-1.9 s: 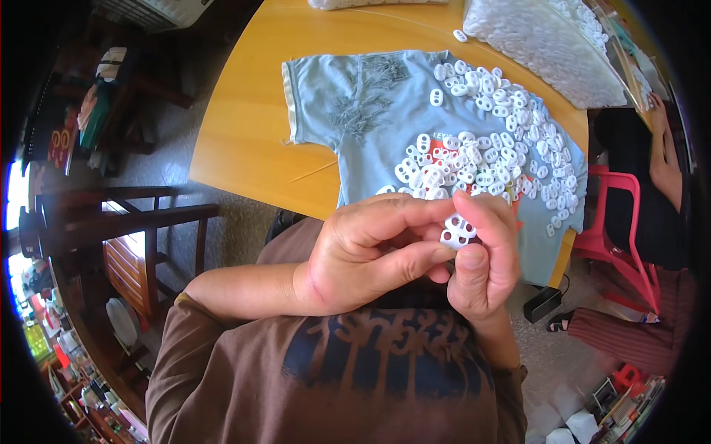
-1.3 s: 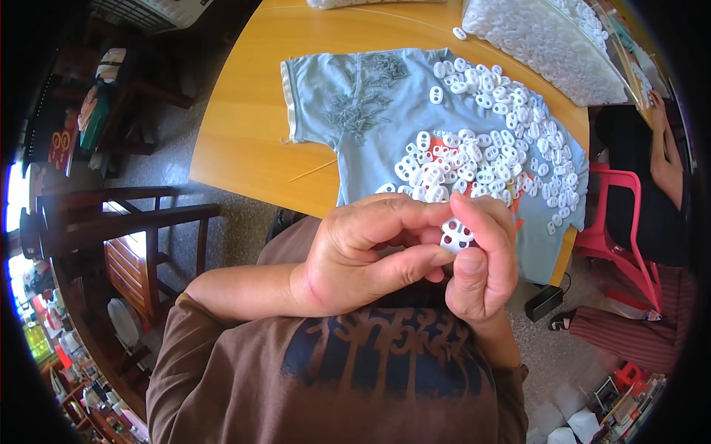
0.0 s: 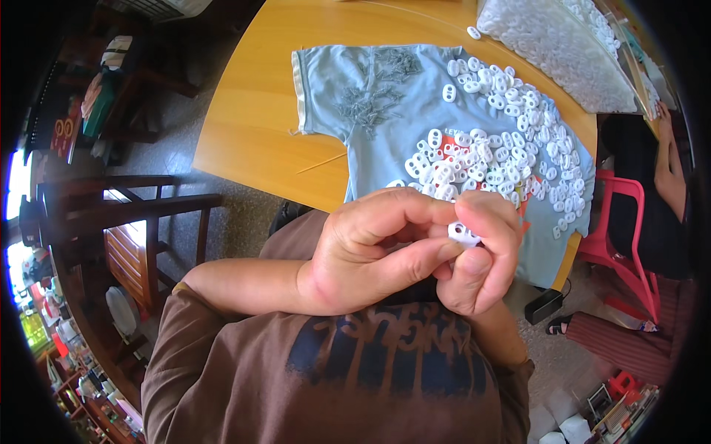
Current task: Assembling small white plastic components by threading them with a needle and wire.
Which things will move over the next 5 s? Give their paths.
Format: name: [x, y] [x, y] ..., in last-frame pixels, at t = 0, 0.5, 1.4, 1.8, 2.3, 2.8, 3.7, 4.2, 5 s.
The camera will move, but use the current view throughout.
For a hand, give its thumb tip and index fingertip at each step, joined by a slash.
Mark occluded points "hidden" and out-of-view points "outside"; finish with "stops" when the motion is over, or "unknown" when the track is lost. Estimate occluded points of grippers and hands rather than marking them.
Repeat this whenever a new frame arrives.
white plastic cord lock: [463, 234] [393, 196] [228, 212] [230, 218] [252, 210] hidden hidden hidden hidden
left hand: [443, 254]/[454, 222] [368, 209]/[379, 189] [223, 226]/[218, 199] [224, 229]/[215, 213] [249, 213]/[249, 209] [264, 183]/[270, 181] [463, 220]/[471, 203] [474, 214]/[481, 207] [442, 230]/[442, 220]
right hand: [471, 252]/[469, 200] [442, 241]/[461, 183] [515, 208]/[513, 189] [512, 206]/[513, 188] [520, 210]/[518, 194] [554, 221]/[554, 205] [556, 220]/[555, 204] [546, 220]/[547, 203] [459, 229]/[464, 218]

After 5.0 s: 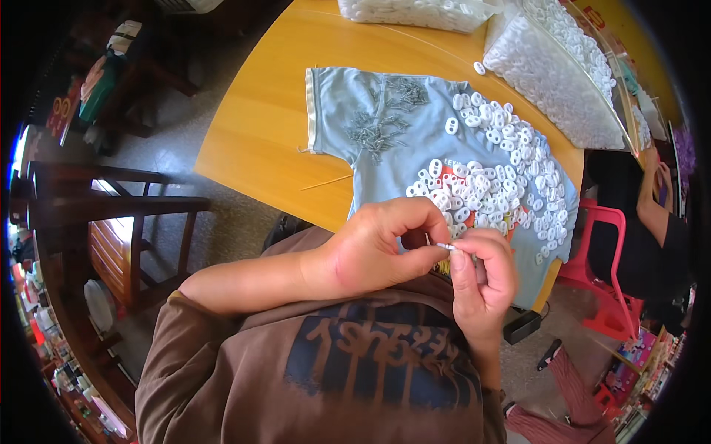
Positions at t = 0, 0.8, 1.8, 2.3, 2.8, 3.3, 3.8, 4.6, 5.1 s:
white plastic cord lock insert: [446, 246] [376, 208] [370, 198] [407, 227] [407, 228] [405, 229] [409, 232] [403, 225] [407, 231]
left hand: [439, 254]/[439, 245] [370, 208]/[382, 201] [364, 202]/[379, 184] [393, 233]/[407, 213] [395, 237]/[411, 217] [393, 238]/[405, 217] [392, 243]/[408, 226] [392, 237]/[400, 219] [392, 236]/[395, 224]
right hand: [453, 253]/[458, 244] [447, 150]/[453, 146] [423, 159]/[428, 157] [432, 238]/[445, 218] [429, 240]/[440, 220] [423, 241]/[434, 231] [422, 244]/[429, 237] [418, 239]/[428, 227] [416, 240]/[424, 227]

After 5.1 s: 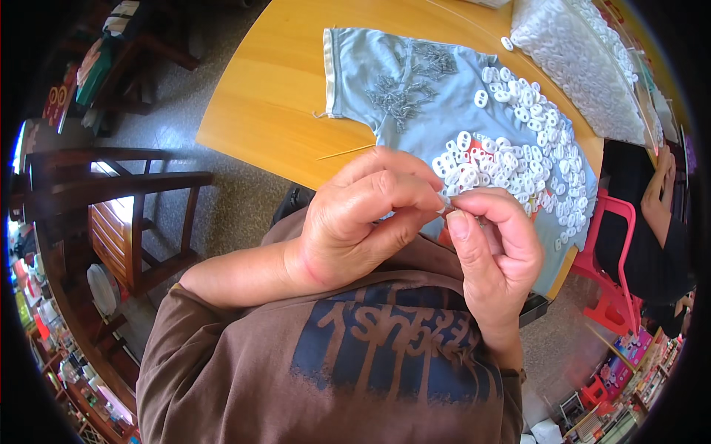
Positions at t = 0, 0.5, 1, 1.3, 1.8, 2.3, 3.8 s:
white plastic cord lock insert: [443, 208] [443, 218] [440, 216] [434, 205] [415, 172] [417, 176] [465, 201]
white oval cord lock shell: hidden hidden hidden hidden hidden [485, 141] [494, 199]
left hand: [425, 212]/[432, 199] [425, 232]/[434, 212] [425, 226]/[440, 205] [422, 219]/[437, 197] [405, 178]/[414, 156] [407, 183]/[418, 160] [458, 218]/[454, 195]
right hand: [451, 218]/[460, 204] [456, 222]/[463, 208] [454, 223]/[459, 218] [453, 215]/[457, 209] [476, 144]/[474, 124] [478, 153]/[476, 138] [515, 201]/[497, 170]

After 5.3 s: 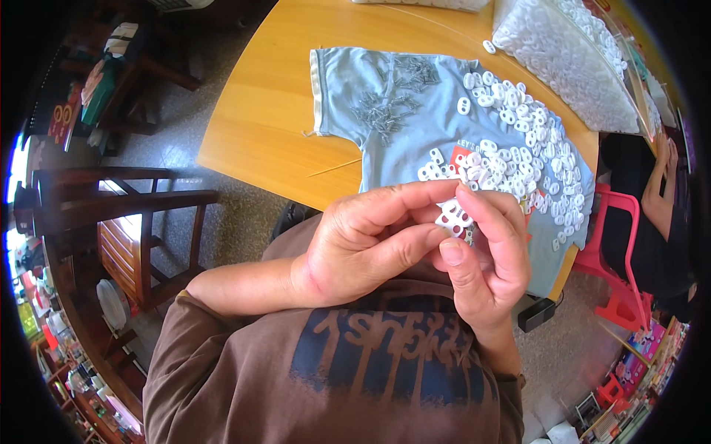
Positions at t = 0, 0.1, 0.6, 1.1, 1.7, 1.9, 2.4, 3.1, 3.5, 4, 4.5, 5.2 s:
white plastic cord lock insert: [447, 220] [447, 220] [452, 234] [456, 236] [459, 231] [458, 229] [347, 196] hidden hidden hidden hidden hidden
white oval cord lock shell: [458, 213] [458, 214] [463, 226] [462, 231] [462, 228] [463, 229] [349, 194] hidden hidden hidden hidden hidden
white plastic cord lock insert: hidden hidden hidden hidden hidden hidden hidden hidden hidden hidden [422, 181] [350, 162]
left hand: [433, 235]/[452, 183] [432, 235]/[452, 181] [438, 250]/[458, 202] [433, 251]/[454, 209] [447, 247]/[457, 220] [450, 243]/[459, 222] [325, 205]/[337, 187] [188, 178]/[185, 173] [376, 153]/[389, 139] [472, 178]/[480, 168] [422, 190]/[421, 176] [346, 168]/[348, 157]
right hand: [451, 234]/[464, 189] [450, 238]/[465, 189] [452, 249]/[467, 197] [457, 248]/[462, 203] [469, 252]/[467, 210] [471, 253]/[468, 211] [425, 253]/[441, 198] [395, 276]/[397, 247] [388, 322]/[398, 296] [408, 310]/[422, 294] [462, 251]/[470, 238] [439, 98]/[439, 90]

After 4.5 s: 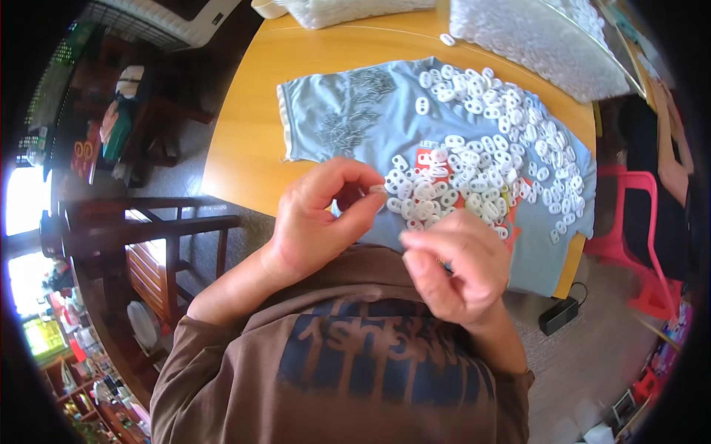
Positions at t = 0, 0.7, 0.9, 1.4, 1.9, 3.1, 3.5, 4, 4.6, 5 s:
white plastic cord lock insert: [378, 189] [314, 180] [316, 182] [322, 179] [320, 181] [322, 183] [322, 183] [337, 194] [359, 211] [378, 225]
small metal spring: hidden hidden hidden hidden hidden hidden hidden [379, 172] [388, 205] [395, 229]
left hand: [379, 197]/[375, 183] [312, 186]/[313, 175] [315, 189]/[315, 176] [320, 188]/[322, 175] [318, 189]/[319, 176] [320, 191]/[320, 178] [320, 190]/[319, 179] [331, 212]/[338, 187] [379, 235]/[379, 221] [369, 237]/[388, 210]
right hand: [413, 253]/[415, 239] [398, 104]/[396, 96] [402, 101]/[400, 92] [396, 94]/[402, 93] [405, 93]/[407, 91] [409, 96]/[417, 96] [406, 96]/[413, 96] [386, 175]/[392, 157] [398, 226]/[407, 204] [408, 229]/[418, 208]

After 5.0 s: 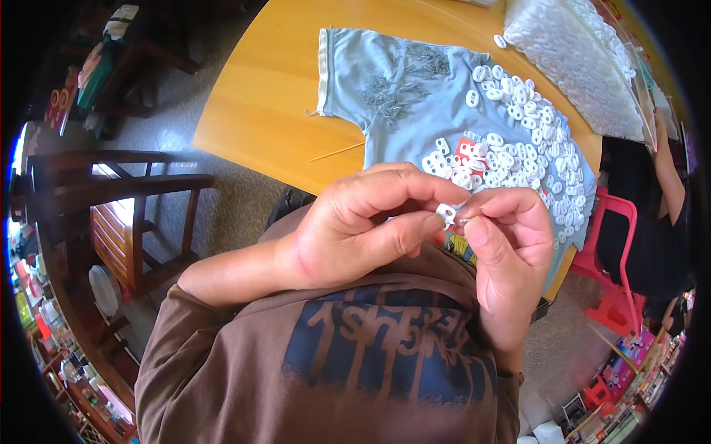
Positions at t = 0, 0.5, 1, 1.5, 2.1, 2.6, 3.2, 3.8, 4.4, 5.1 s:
white plastic cord lock insert: [446, 214] [444, 210] [443, 214] [446, 215] [437, 218] [415, 194] [411, 189] [454, 201] [453, 207] [453, 213]
white oval cord lock shell: hidden hidden hidden hidden hidden hidden [495, 141] [505, 211] [486, 224] [474, 226]
small metal spring: [461, 221] [453, 220] [451, 221] [450, 221] [438, 210] [428, 201] [424, 199] [466, 212] [465, 218] [462, 221]
left hand: [433, 224]/[458, 200] [433, 221]/[447, 196] [429, 225]/[443, 202] [428, 226]/[446, 208] [424, 227]/[438, 211] [409, 201]/[418, 184] [402, 197]/[415, 178] [444, 204]/[459, 188] [445, 210]/[458, 194] [446, 222]/[458, 207]
right hand: [476, 223]/[488, 204] [466, 226]/[481, 206] [459, 229]/[477, 218] [452, 237]/[471, 221] [443, 230]/[448, 222] [510, 159]/[513, 158] [498, 151]/[501, 136] [521, 225]/[497, 192] [494, 228]/[475, 201] [468, 239]/[479, 205]

